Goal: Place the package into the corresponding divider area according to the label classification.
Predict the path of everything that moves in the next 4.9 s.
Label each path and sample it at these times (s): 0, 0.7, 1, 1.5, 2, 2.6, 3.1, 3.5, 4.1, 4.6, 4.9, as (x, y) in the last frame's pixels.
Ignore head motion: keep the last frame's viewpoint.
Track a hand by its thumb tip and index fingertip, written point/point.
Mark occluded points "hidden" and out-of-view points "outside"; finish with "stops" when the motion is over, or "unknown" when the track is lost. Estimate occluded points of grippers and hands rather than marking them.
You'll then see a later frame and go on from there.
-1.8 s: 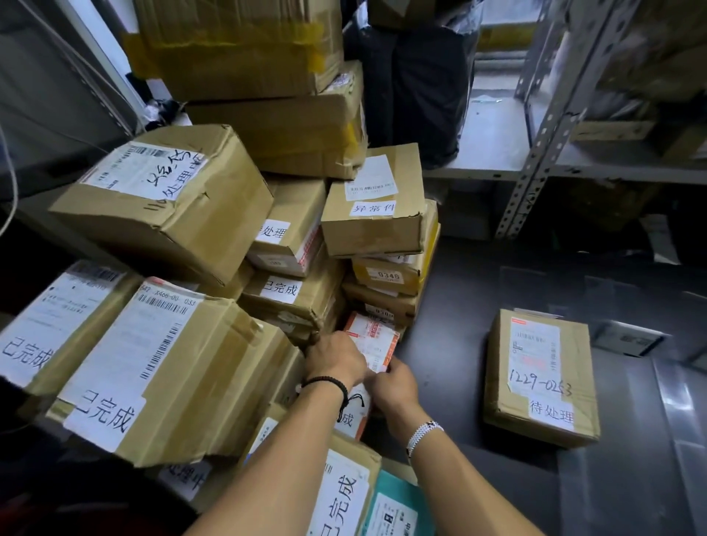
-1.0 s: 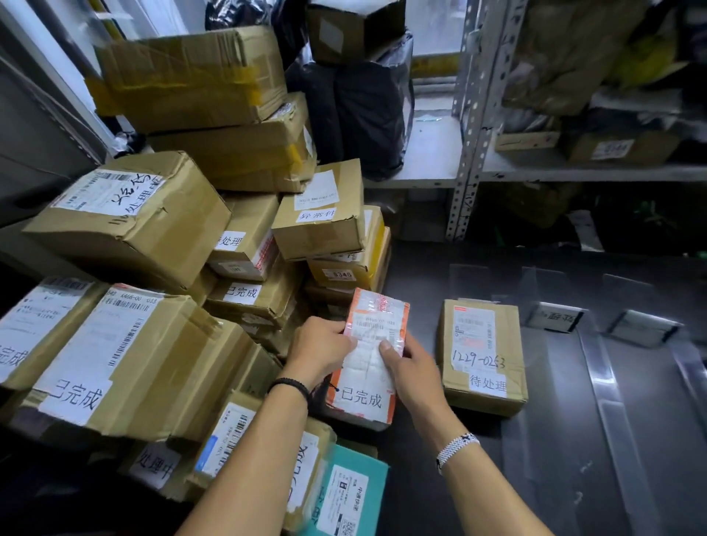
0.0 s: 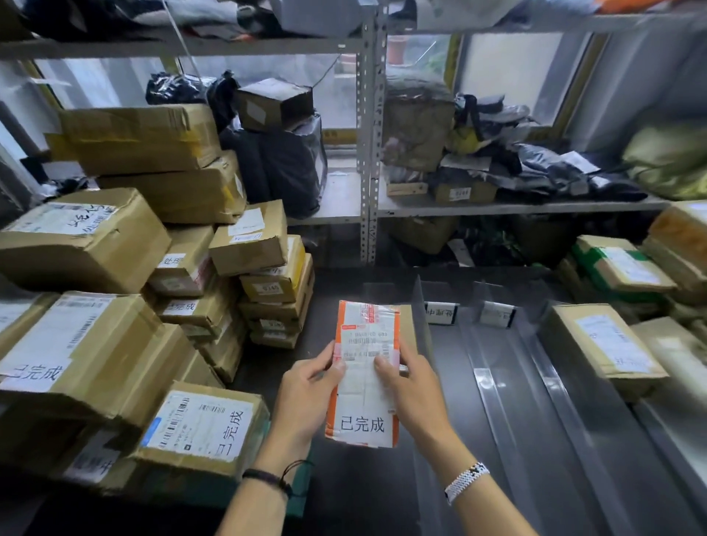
white package with orange edges: (365, 374) (501, 381) (553, 376) (574, 329) (543, 340) (527, 347) (522, 355) (522, 354) (534, 349) (534, 355) (534, 355)
left hand: (343, 359)/(338, 336) (491, 365)/(495, 346) (552, 357)/(548, 337) (568, 308)/(583, 297) (540, 327)/(542, 307) (545, 346)/(538, 335) (543, 357)/(528, 346) (541, 357)/(520, 344) (548, 342)/(533, 319) (506, 313)/(497, 295) (389, 343)/(381, 321)
right hand: (378, 355)/(374, 336) (527, 356)/(515, 342) (573, 350)/(564, 334) (591, 307)/(582, 302) (558, 318)/(551, 318) (545, 333)/(541, 332) (542, 342)/(539, 340) (543, 342)/(540, 340) (550, 325)/(543, 312) (495, 298)/(490, 280) (388, 328)/(380, 310)

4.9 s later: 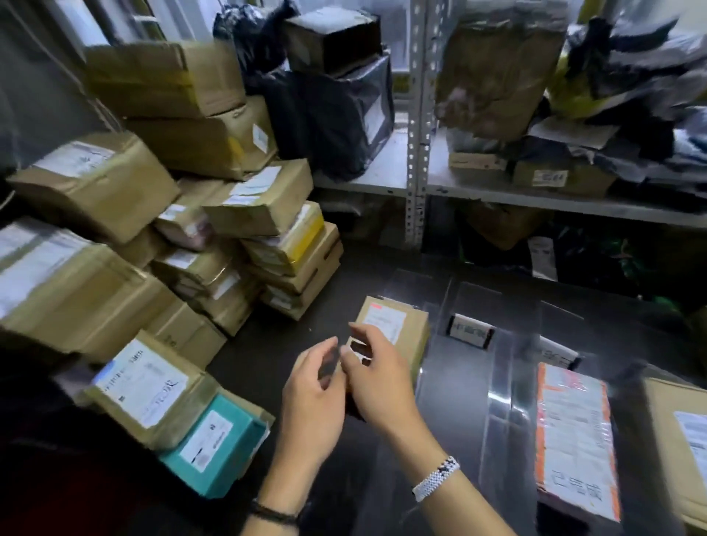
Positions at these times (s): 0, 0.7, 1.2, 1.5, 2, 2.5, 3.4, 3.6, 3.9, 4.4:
small divider sign reading 处理中: (471, 330) (471, 330) (471, 330) (471, 330) (484, 338) (481, 320) (465, 335) (475, 339) (462, 332) (462, 332)
small divider sign reading 已完成: (556, 354) (556, 354) (556, 354) (556, 354) (556, 354) (556, 354) (556, 354) (556, 354) (556, 354) (568, 362)
left hand: (338, 364)/(339, 335) (278, 349)/(291, 326) (469, 344)/(479, 325) (464, 321)/(470, 296) (480, 320)/(483, 318) (475, 312)/(478, 291) (465, 312)/(463, 313) (480, 319)/(481, 310) (582, 325)/(581, 314) (577, 338)/(576, 340)
right hand: (345, 345)/(347, 320) (283, 336)/(280, 320) (471, 339)/(468, 321) (486, 349)/(490, 337) (473, 354)/(483, 334) (496, 327)/(490, 320) (483, 328)/(475, 314) (558, 325)/(558, 312) (599, 352)/(608, 351) (591, 346)/(586, 344)

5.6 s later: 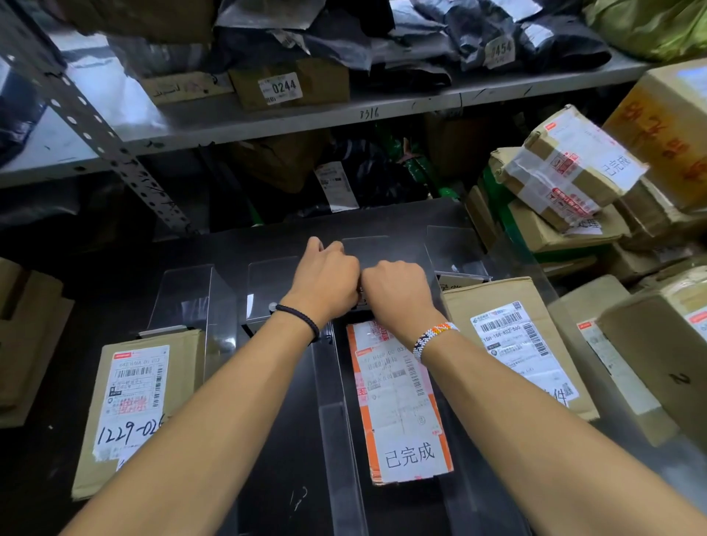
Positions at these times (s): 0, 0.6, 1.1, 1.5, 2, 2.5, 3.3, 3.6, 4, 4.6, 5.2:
small divider sign reading 已完成: (360, 303) (379, 298) stops
left hand: (354, 278)/(347, 286) (415, 244)/(412, 237) (466, 271)/(465, 262) (464, 272)/(457, 260) (458, 267)/(452, 261) (466, 268)/(457, 262) outside outside outside unknown
right hand: (374, 281)/(373, 286) (466, 245)/(454, 233) (510, 243)/(495, 237) (509, 253)/(492, 246) (493, 263)/(484, 258) (491, 263)/(485, 259) (45, 409)/(31, 344) outside outside outside outside

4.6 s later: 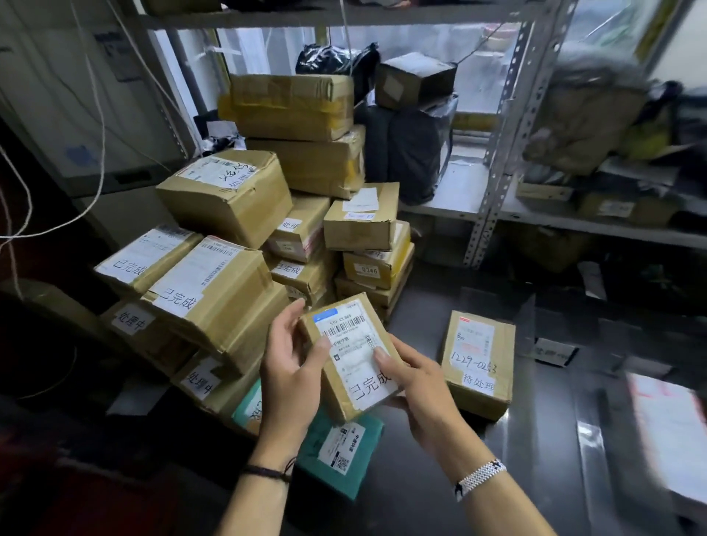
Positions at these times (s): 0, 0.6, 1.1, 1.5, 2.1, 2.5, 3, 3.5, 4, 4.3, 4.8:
small brown box with blue-marked label: (351, 356) (489, 375) (493, 374) (447, 371) (593, 401) outside outside outside outside outside outside
left hand: (325, 340)/(304, 302) (501, 353)/(471, 319) (509, 349)/(493, 326) (444, 341)/(443, 329) (594, 362)/(585, 336) outside outside outside outside outside outside/(665, 513)
right hand: (375, 355)/(367, 336) (541, 388)/(546, 366) (555, 384)/(562, 366) (479, 378)/(492, 362) (635, 416)/(653, 402) outside outside outside outside outside outside

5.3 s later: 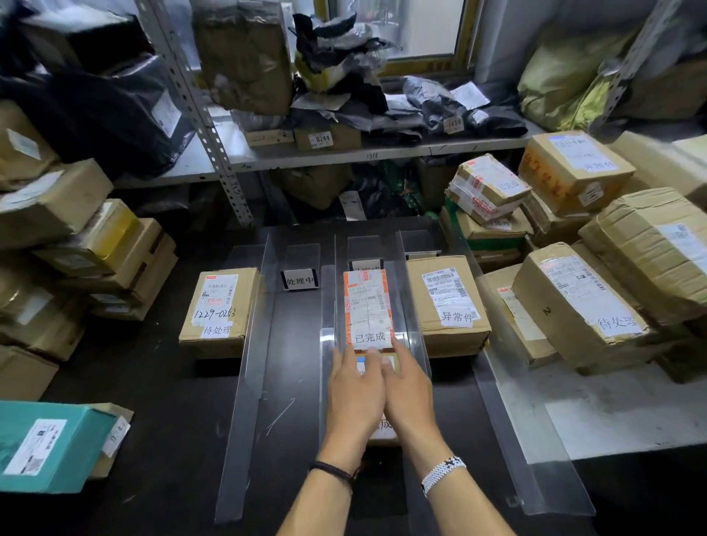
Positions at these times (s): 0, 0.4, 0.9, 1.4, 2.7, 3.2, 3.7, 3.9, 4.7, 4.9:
teal box: (46, 445) (46, 445) (77, 436) (89, 400) (369, 308) (371, 303) stops
left hand: (372, 346)/(372, 332) (186, 360)/(171, 335) outside outside (354, 309)/(355, 291) (361, 308)/(353, 288) (361, 309)/(349, 282) (360, 309)/(346, 280) (257, 304)/(240, 282) (77, 395)/(56, 381)
right hand: (379, 354)/(377, 333) (237, 345)/(246, 313) outside/(8, 397) outside/(12, 377) (383, 302)/(375, 304) (385, 298)/(385, 294) (384, 297)/(388, 290) (382, 296)/(388, 288) (275, 283)/(289, 252) (97, 364)/(120, 329)

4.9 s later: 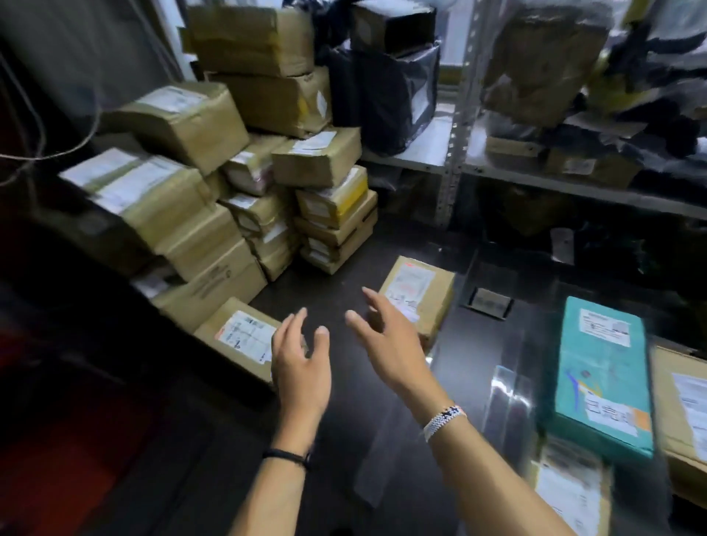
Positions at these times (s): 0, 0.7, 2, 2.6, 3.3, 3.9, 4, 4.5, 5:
flat brown box labeled 处理中: (243, 337) (270, 351) (478, 318) (508, 331) (482, 335) (488, 331) (488, 329) (461, 321) hidden
left hand: (319, 328)/(305, 308) (243, 353)/(221, 352) (474, 331)/(465, 288) (488, 317)/(488, 301) (469, 342)/(468, 317) (492, 320)/(483, 298) (490, 304)/(481, 283) (308, 204)/(301, 199) (291, 144)/(281, 132)
right hand: (346, 312)/(361, 287) (274, 323)/(265, 332) (547, 366)/(527, 339) (541, 356)/(514, 362) (507, 354)/(495, 348) (511, 324)/(498, 323) (511, 309)/(493, 306) (342, 203)/(353, 204) (313, 145)/(334, 151)

